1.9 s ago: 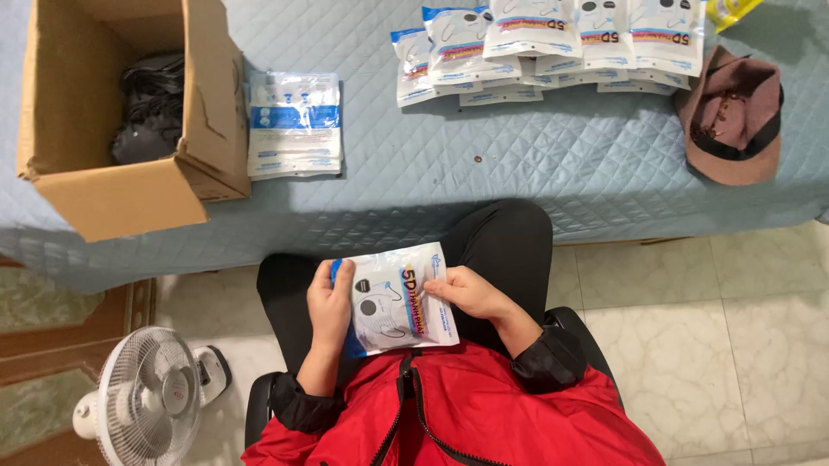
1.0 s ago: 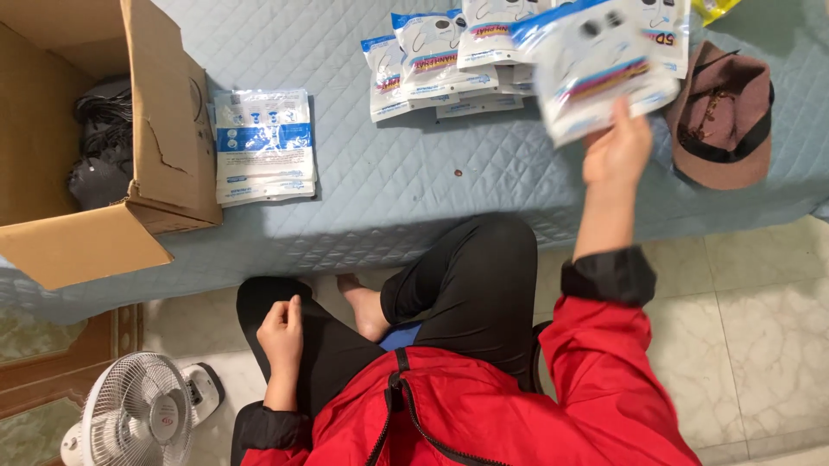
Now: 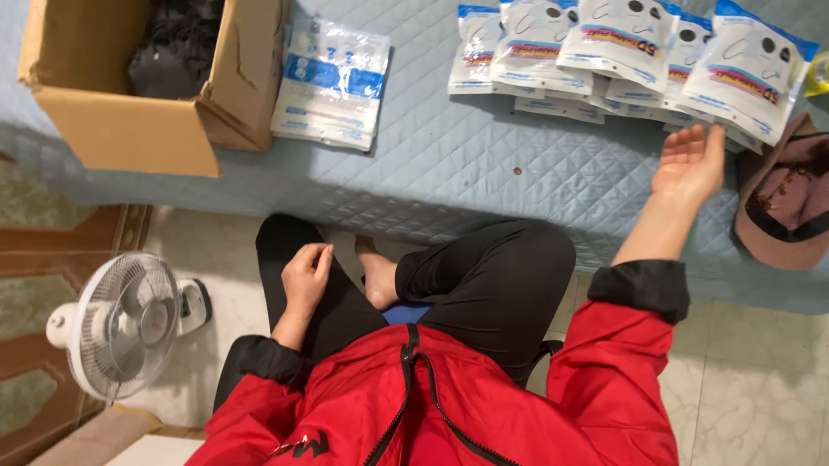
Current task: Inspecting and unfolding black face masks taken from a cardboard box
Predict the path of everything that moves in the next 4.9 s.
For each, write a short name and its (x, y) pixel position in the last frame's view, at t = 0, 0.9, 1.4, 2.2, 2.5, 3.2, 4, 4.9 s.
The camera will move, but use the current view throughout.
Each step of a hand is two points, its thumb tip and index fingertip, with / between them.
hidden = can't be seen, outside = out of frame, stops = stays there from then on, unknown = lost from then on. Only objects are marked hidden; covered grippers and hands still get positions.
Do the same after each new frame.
stack of black face masks: hidden hidden hidden hidden hidden hidden outside (394, 207)
left hand: (329, 248)/(331, 252) (366, 164)/(364, 164) (471, 401)/(479, 396) outside (125, 145)/(146, 130) (241, 44)/outside outside (357, 221)/(364, 178)
right hand: (718, 126)/(703, 129) (552, 176)/(552, 170) (553, 177)/(553, 170) (553, 179)/(550, 172) (485, 188)/(478, 184) (409, 163)/(408, 166) (410, 158)/(408, 161) (412, 203)/(421, 163)

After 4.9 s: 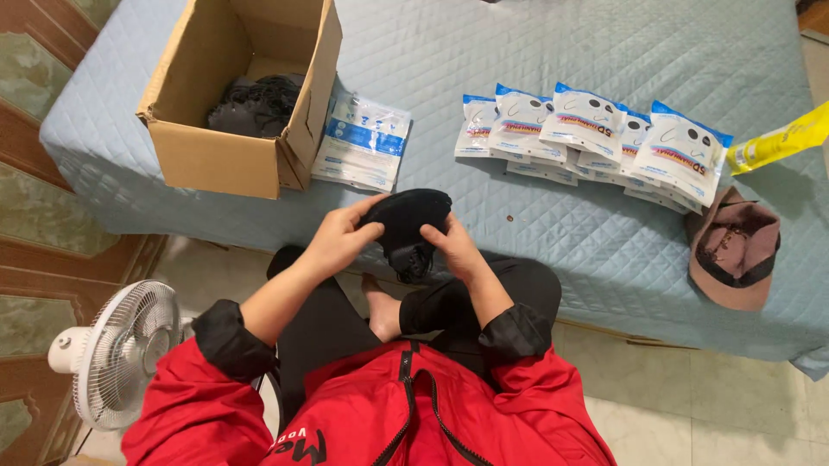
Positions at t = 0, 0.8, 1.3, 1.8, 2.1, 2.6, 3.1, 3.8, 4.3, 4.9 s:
stack of black face masks: (408, 225) (412, 261) (480, 239) (481, 218) (482, 217) (486, 216) (514, 208) (489, 225) stops
left hand: (382, 226)/(389, 195) (408, 267)/(400, 244) (477, 269)/(485, 255) (473, 254)/(486, 238) (459, 225)/(451, 197) (457, 216)/(457, 213) (406, 208)/(403, 203) (275, 270)/(279, 287) (285, 246)/(289, 265) (285, 260)/(289, 281)
right hand: (421, 226)/(429, 198) (450, 271)/(447, 250) (520, 221)/(463, 227) (505, 214)/(477, 211) (503, 214)/(478, 208) (503, 209)/(483, 205) (523, 209)/(513, 208) (505, 228)/(492, 219) stops

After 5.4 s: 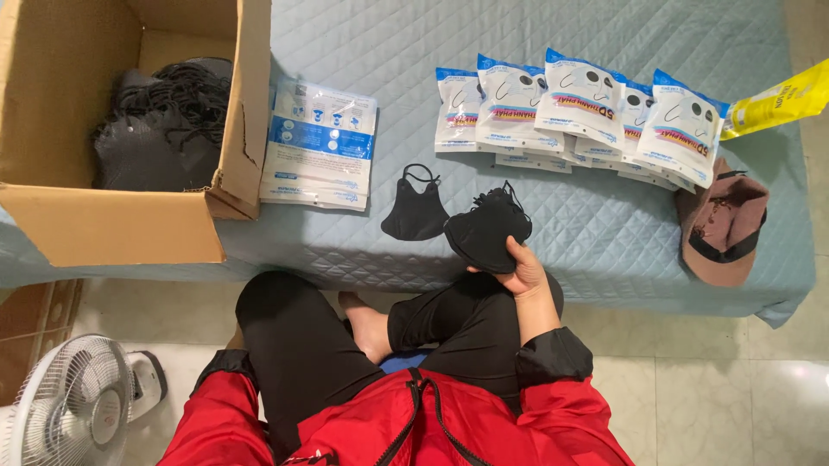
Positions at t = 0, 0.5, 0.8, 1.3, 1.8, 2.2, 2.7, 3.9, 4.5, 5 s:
stack of black face masks: (487, 230) (490, 228) (492, 226) (492, 230) (506, 230) (495, 235) (492, 251) (532, 219) (521, 227) (517, 230)
black face mask: hidden hidden hidden hidden hidden hidden hidden (530, 288) (504, 286) (503, 293)
left hand: (239, 311)/(248, 329) (234, 313)/(243, 330) (226, 318)/(237, 334) (250, 270)/(257, 287) (244, 295)/(245, 306) (356, 305)/(353, 285) (461, 256)/(452, 233) (396, 209)/(395, 204) (392, 216)/(391, 208) (391, 217)/(391, 209)
right hand: (508, 239)/(492, 222) (508, 236)/(494, 219) (510, 234)/(497, 219) (510, 236)/(498, 220) (544, 240)/(516, 226) (520, 241)/(498, 239) (502, 257)/(489, 246) (533, 231)/(530, 226) (528, 238)/(523, 232) (526, 242)/(520, 234)

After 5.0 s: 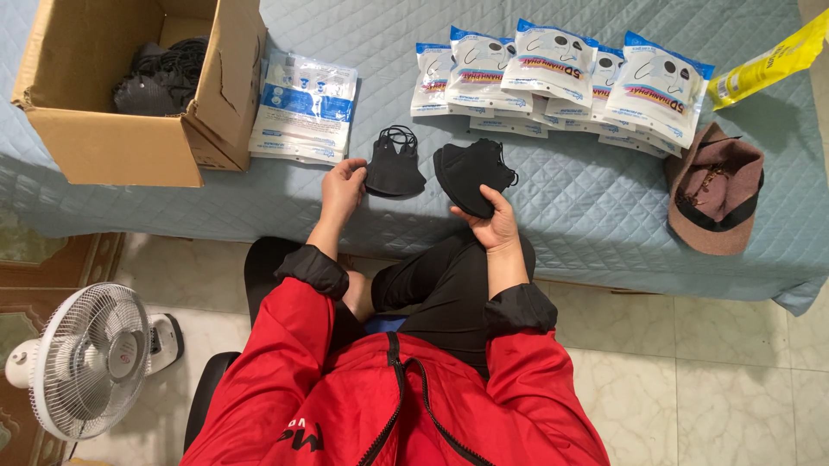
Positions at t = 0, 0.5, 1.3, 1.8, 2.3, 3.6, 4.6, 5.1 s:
stack of black face masks: (473, 176) (464, 178) (456, 184) (474, 173) (484, 168) (480, 169) (476, 170) (466, 174)
black face mask: hidden hidden hidden (422, 143) (386, 160) (391, 172) stops
left hand: (363, 170)/(365, 164) (360, 169)/(363, 164) (425, 181)/(419, 177) (379, 145)/(378, 140) (364, 169)/(365, 163) stops
right hand: (481, 187)/(476, 180) (474, 188)/(469, 182) (457, 194)/(454, 182) (475, 181)/(473, 175) (485, 177)/(488, 171) (481, 178)/(485, 172) (479, 180)/(481, 174) (472, 184)/(472, 177)

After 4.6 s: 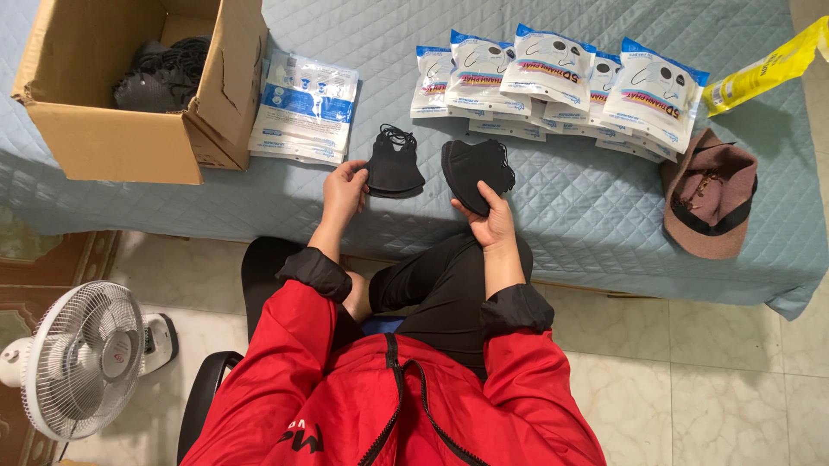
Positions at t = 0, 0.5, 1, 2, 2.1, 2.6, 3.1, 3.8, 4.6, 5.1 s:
stack of black face masks: (475, 172) (465, 176) (451, 183) (474, 173) (478, 171) (473, 171) stops
black face mask: hidden hidden hidden (412, 139) (402, 151) (389, 160) stops
left hand: (364, 172)/(365, 165) (365, 172)/(365, 163) (411, 171)/(404, 151) (372, 144)/(372, 141) (366, 154)/(366, 151) (361, 167)/(363, 163) stops
right hand: (478, 182)/(480, 176) (471, 186)/(472, 179) (455, 194)/(455, 182) (476, 181)/(477, 173) (480, 179)/(482, 172) (477, 179)/(478, 172) (475, 180)/(476, 174) stops

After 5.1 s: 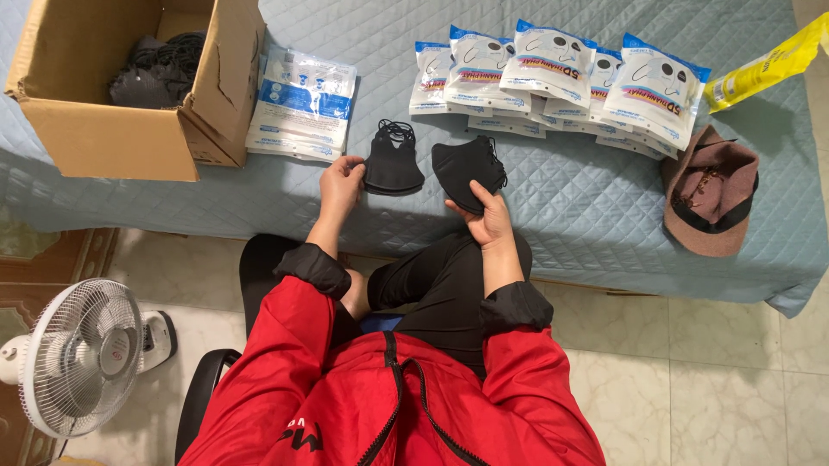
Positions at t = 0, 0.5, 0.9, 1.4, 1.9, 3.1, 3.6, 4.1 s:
stack of black face masks: (468, 172) (453, 179) (453, 180) (471, 177) (483, 167) (468, 171) (451, 181) (449, 183)
black face mask: hidden hidden hidden (447, 159) (394, 157) stops
left hand: (363, 167)/(363, 163) (413, 169)/(404, 147) (421, 178)/(417, 164) (401, 161)/(402, 152) (359, 167)/(359, 161) (361, 170)/(358, 160) (415, 172)/(410, 152) (416, 177)/(414, 173)
right hand: (470, 182)/(472, 174) (454, 191)/(456, 178) (452, 192)/(453, 179) (466, 181)/(464, 173) (484, 171)/(485, 167) (473, 178)/(474, 173) (451, 191)/(452, 180) (451, 190)/(451, 179)

